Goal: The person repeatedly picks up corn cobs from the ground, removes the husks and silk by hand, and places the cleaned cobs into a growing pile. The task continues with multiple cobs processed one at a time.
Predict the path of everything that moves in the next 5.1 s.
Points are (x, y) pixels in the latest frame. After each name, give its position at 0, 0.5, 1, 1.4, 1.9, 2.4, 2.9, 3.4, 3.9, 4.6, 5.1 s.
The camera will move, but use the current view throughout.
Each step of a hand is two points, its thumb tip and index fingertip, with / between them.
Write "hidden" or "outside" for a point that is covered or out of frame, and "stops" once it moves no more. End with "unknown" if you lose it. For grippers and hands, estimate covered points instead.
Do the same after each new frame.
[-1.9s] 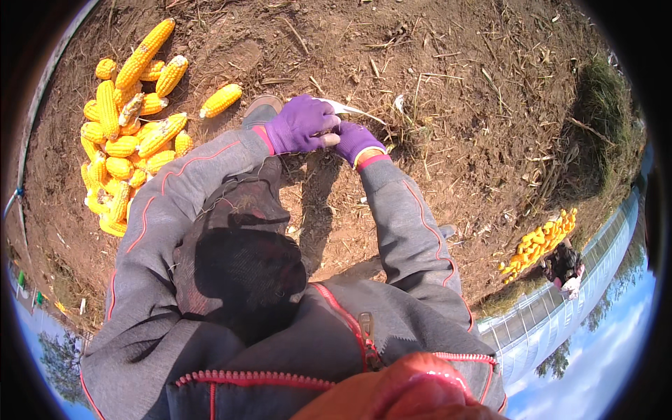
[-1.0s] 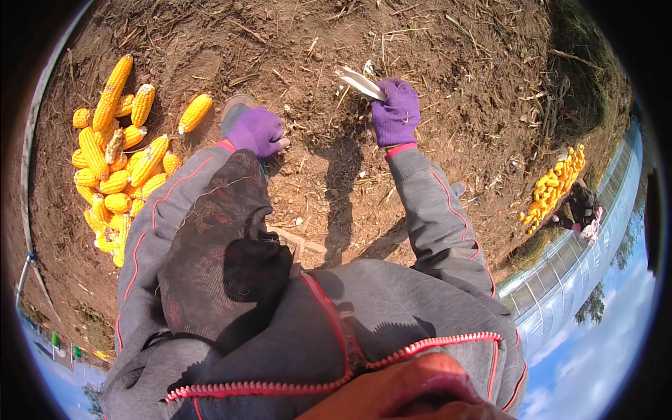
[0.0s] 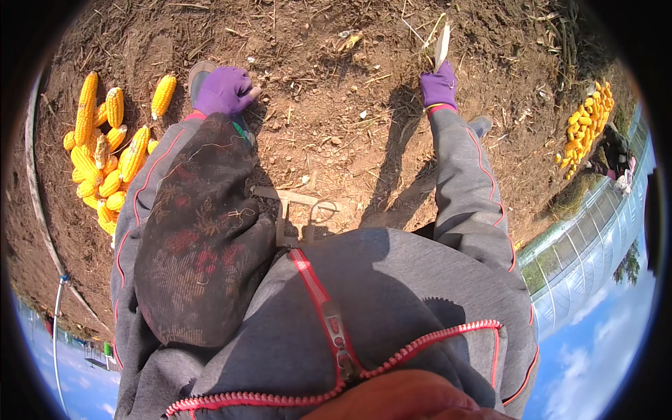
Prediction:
pale corn husk: (442, 45) (401, 31) (407, 30) (410, 29) (404, 32) (418, 62) (403, 80) (429, 32) (372, 110) (374, 91) (421, 67)
clump of dry grass and straw: (423, 52) (365, 91) (382, 70) (373, 80) (379, 91) (389, 86) (390, 79) (415, 37) (362, 116) (358, 96) (398, 112)
right hand: (418, 71)/(427, 63) (352, 52)/(349, 34) (390, 23)/(393, 19) (366, 39)/(372, 38) (405, 38)/(410, 55) (422, 69)/(430, 63) (386, 99)/(402, 92) (417, 50)/(428, 48) (381, 127)/(388, 114) (372, 107)/(382, 93) (394, 81)/(403, 82)

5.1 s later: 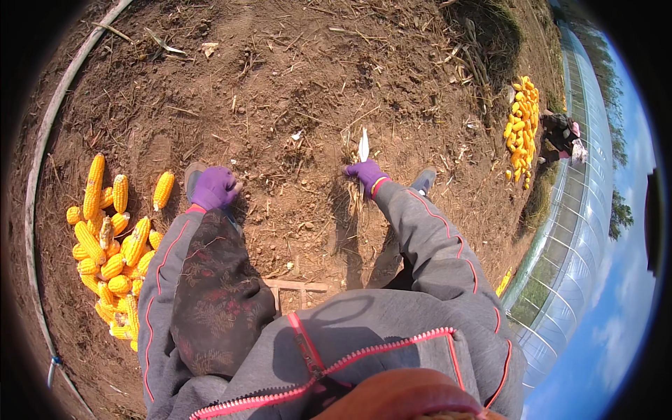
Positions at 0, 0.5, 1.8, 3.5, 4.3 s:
pale corn husk: (363, 146) (453, 92) (348, 252) stops
right hand: (345, 164)/(352, 163) (424, 112)/(432, 111) (368, 221)/(370, 207) (427, 193)/(425, 191) (402, 246)/(402, 240)

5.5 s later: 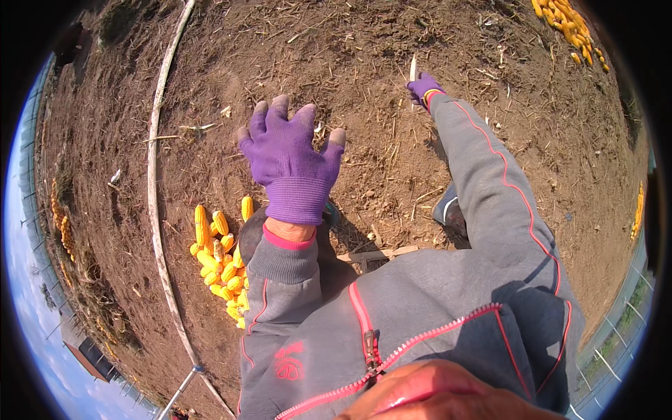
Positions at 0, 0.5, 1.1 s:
pale corn husk: (413, 69) outside hidden
left hand: (334, 134)/(308, 108) (302, 94)/(279, 79) (291, 99)/(279, 84)
right hand: (404, 89)/(414, 81) (403, 169)/(413, 169) (428, 129)/(426, 129)

